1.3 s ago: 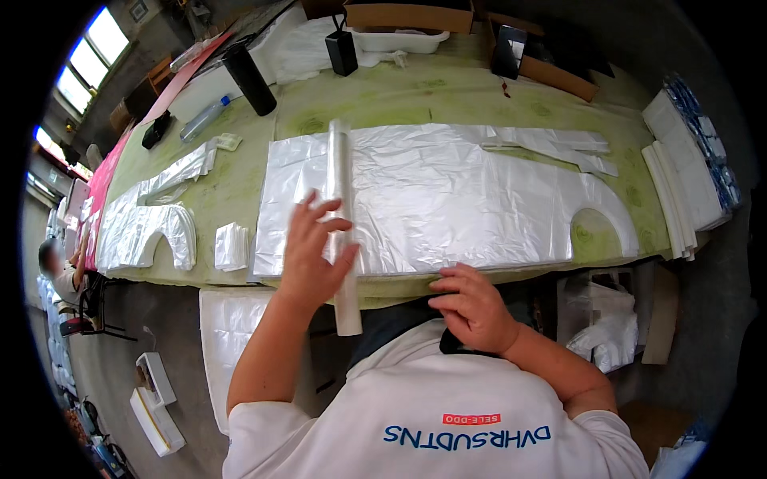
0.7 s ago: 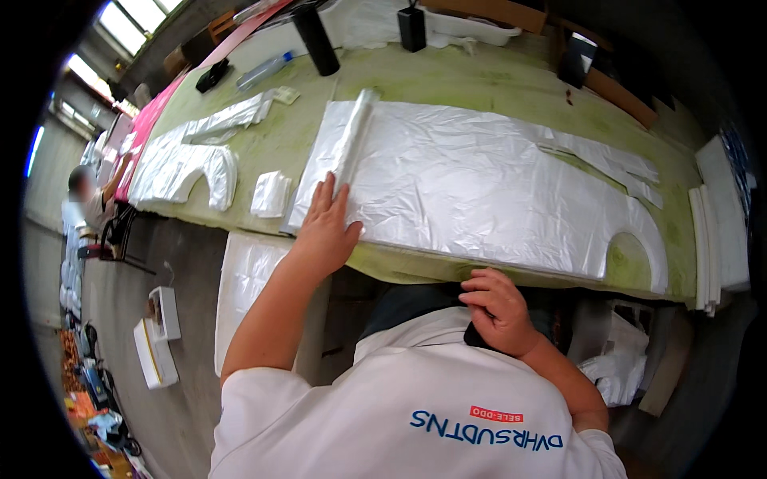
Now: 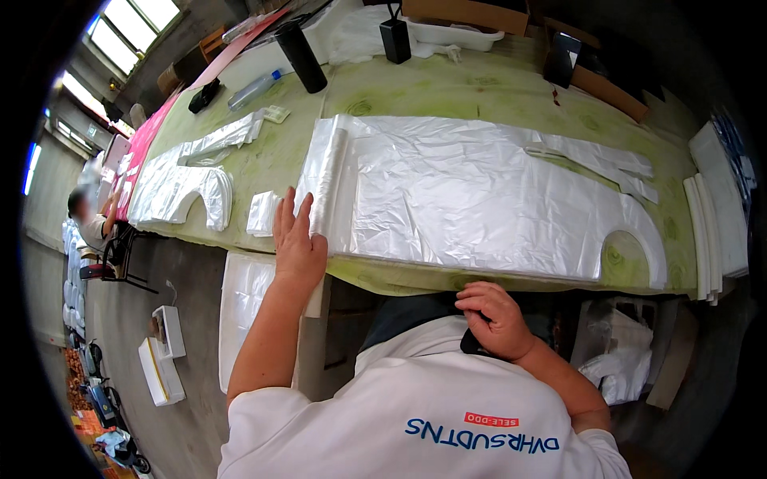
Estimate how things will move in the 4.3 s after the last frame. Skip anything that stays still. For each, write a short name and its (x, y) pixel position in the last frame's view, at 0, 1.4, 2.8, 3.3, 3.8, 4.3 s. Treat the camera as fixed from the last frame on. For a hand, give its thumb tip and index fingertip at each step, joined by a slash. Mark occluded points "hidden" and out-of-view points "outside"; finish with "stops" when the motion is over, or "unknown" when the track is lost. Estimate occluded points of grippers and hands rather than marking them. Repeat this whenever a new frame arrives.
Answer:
long white rolling tube: (326, 212) (322, 228) (425, 252) (456, 240) (462, 237) (462, 237)
thin white plastic apron: (326, 183) (321, 191) (421, 219) (444, 212) (450, 210) (443, 206)
left hand: (320, 237)/(311, 199) (328, 255)/(305, 225) (402, 281)/(444, 286) (453, 274)/(485, 279) (442, 286)/(441, 250) (413, 223)/(410, 220)
right hand: (470, 314)/(461, 306) (468, 314)/(461, 305) (426, 300)/(434, 260) (456, 308)/(480, 250) (460, 315)/(465, 274) (459, 315)/(466, 274)

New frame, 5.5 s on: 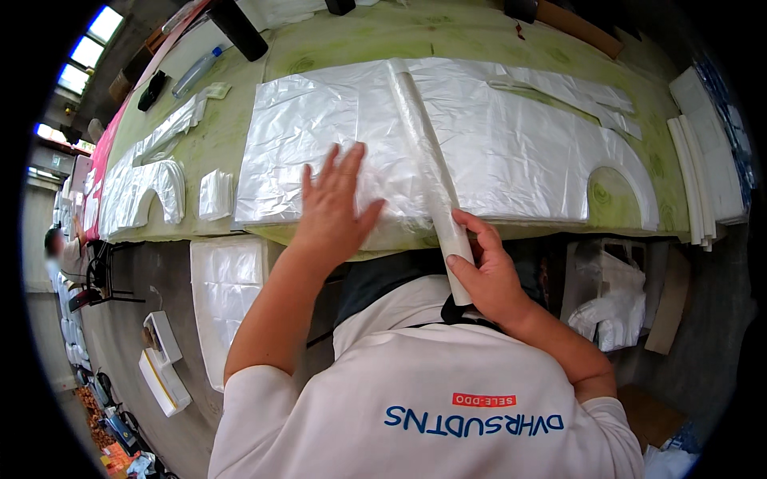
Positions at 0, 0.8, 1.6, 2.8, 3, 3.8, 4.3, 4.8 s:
long white rolling tube: (431, 180) (433, 180) (435, 180) (422, 188) (392, 190) (338, 198) (387, 174) (388, 180)
thin white plastic apron: (401, 146) (401, 147) (401, 145) (397, 149) (377, 147) (331, 156) (384, 136) (387, 147)
left hand: (371, 203)/(359, 157) (333, 187)/(318, 150) (350, 126)/(339, 104) (436, 242)/(445, 200) (398, 243)/(397, 217) (359, 260)/(340, 205) (389, 221)/(378, 178) (390, 240)/(369, 196)
right hand: (450, 263)/(454, 218) (449, 263)/(455, 219) (449, 264)/(456, 219) (449, 276)/(453, 232) (450, 275)/(451, 238) (448, 280)/(441, 256) stops

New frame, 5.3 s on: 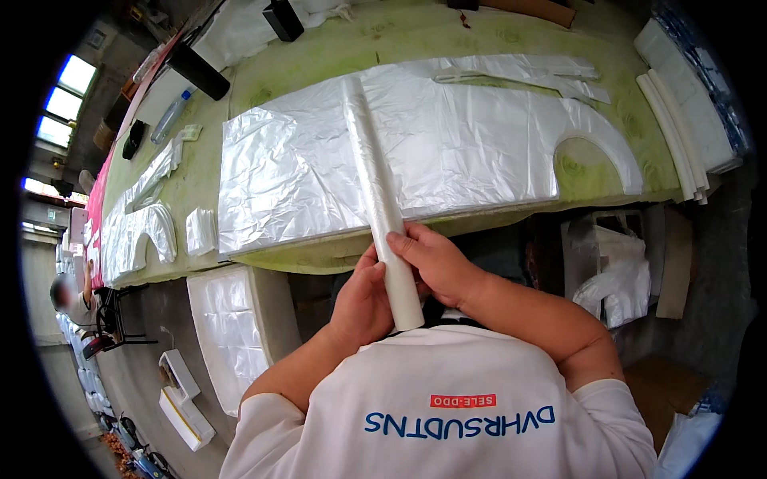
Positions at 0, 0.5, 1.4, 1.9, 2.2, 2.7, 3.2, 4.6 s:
long white rolling tube: (380, 201) (386, 172) (449, 192) (441, 191) (434, 192) (429, 190) (431, 193) (454, 104)
thin white plastic apron: (372, 165) (366, 125) (425, 156) (419, 161) (415, 165) (408, 163) (404, 163) (401, 170)
left hand: (384, 264)/(397, 236) (369, 243)/(359, 218) (377, 104)/(365, 86) (376, 103)/(370, 116) (365, 88)/(366, 109) (358, 81)/(376, 99) (347, 115)/(355, 102) (403, 240)/(436, 211)
right hand: (393, 236)/(382, 243) (406, 242)/(415, 225) (481, 256)/(481, 242) (472, 253)/(474, 238) (470, 251)/(470, 235) (463, 248)/(463, 234) (465, 270)/(472, 248) (511, 143)/(516, 114)

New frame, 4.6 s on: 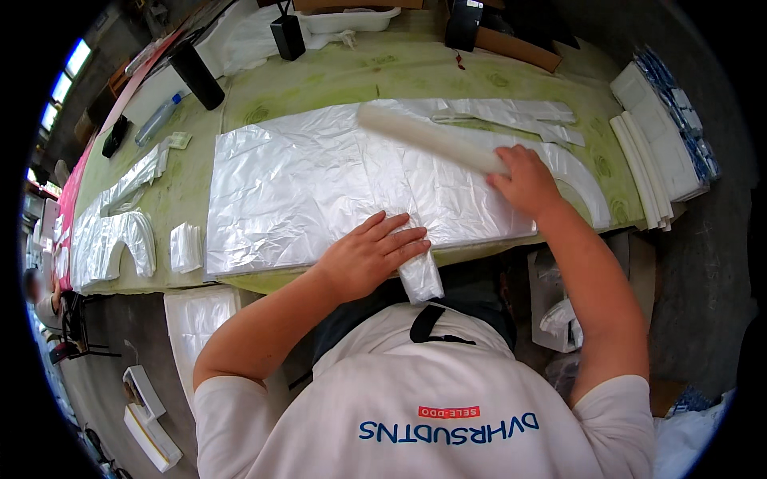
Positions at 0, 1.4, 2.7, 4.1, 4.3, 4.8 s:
thin white plastic apron: (394, 204) (389, 204) (390, 215) (394, 223) (400, 222) (393, 274)
left hand: (392, 270)/(426, 244) (408, 244)/(401, 181) (369, 239)/(360, 214) (384, 239)/(381, 205) (399, 246)/(396, 204) (382, 267)/(393, 261)
right hand: (494, 182)/(499, 155) (406, 217)/(413, 200) (413, 231)/(419, 228) (415, 234)/(421, 232) (414, 232)/(412, 210) (416, 268)/(406, 240)

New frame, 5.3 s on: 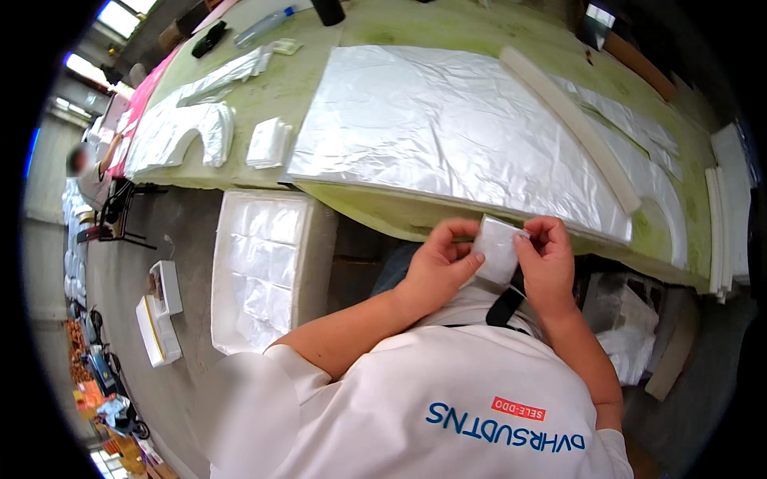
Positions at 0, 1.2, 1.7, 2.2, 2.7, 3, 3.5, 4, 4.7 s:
long white rolling tube: (576, 122) (573, 124) (549, 164) (549, 168) (549, 168) (549, 168) (549, 168) (549, 168) (546, 155)
thin white plastic apron: (497, 249) (267, 143) stops
thin white plastic apron: (473, 126) (473, 126) (473, 126) (535, 151) (552, 146) (559, 173) (532, 157) (489, 154) (499, 143)
left hand: (478, 252)/(473, 227) (335, 174)/(337, 162) (573, 213)/(590, 192) (591, 217)/(589, 204) (596, 198)/(586, 190) (631, 163)/(608, 143) (476, 75)/(472, 74) (509, 158)/(521, 116) (541, 176)/(560, 156)
right hand: (515, 239)/(523, 224) (618, 213)/(624, 182) (531, 276)/(555, 230) (556, 280)/(565, 252) (606, 201)/(616, 184) (613, 186)/(623, 156) (638, 184)/(663, 178) (605, 225)/(615, 209) (520, 247)/(527, 216)

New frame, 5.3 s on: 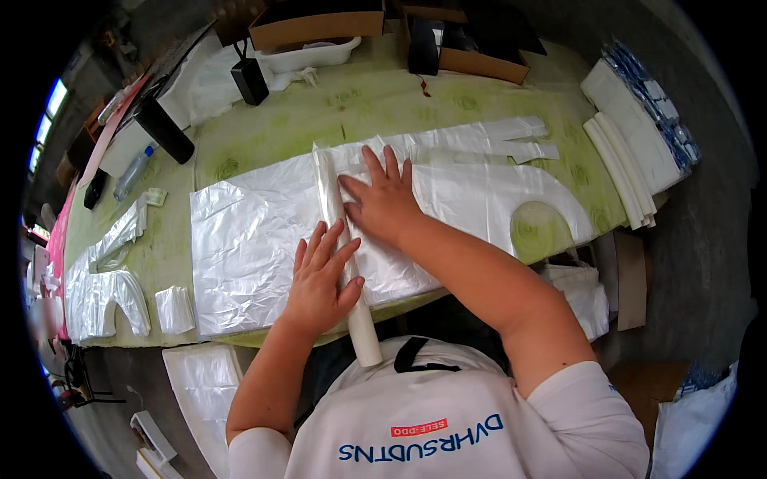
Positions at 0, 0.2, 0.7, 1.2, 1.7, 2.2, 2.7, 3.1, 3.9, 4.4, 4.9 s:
long white rolling tube: (344, 254) (343, 250) (342, 252) (343, 250) (341, 255) (342, 255) (332, 263) (303, 266) (233, 275) (203, 276) (283, 281)
thin white plastic apron: (348, 228) (339, 225) (336, 226) (343, 220) (336, 225) (336, 228) (325, 235) (299, 239) (230, 252) (202, 251) (282, 243)
left hand: (357, 282)/(356, 245) (356, 285)/(355, 247) (353, 284)/(354, 246) (357, 283)/(356, 247) (356, 282)/(355, 247) (349, 275)/(345, 242) (341, 274)/(341, 253) (316, 311)/(321, 281) (266, 295)/(233, 267) (221, 288)/(194, 254) (296, 293)/(284, 255)
right hand: (351, 207)/(349, 178) (419, 148)/(433, 134) (454, 197)/(450, 164) (404, 138)/(422, 107) (552, 154)/(567, 130) (380, 223)/(375, 179) (352, 310)/(336, 298) (370, 361)/(354, 358) (380, 355)/(366, 355) (386, 347)/(373, 345) (385, 342)/(374, 337)

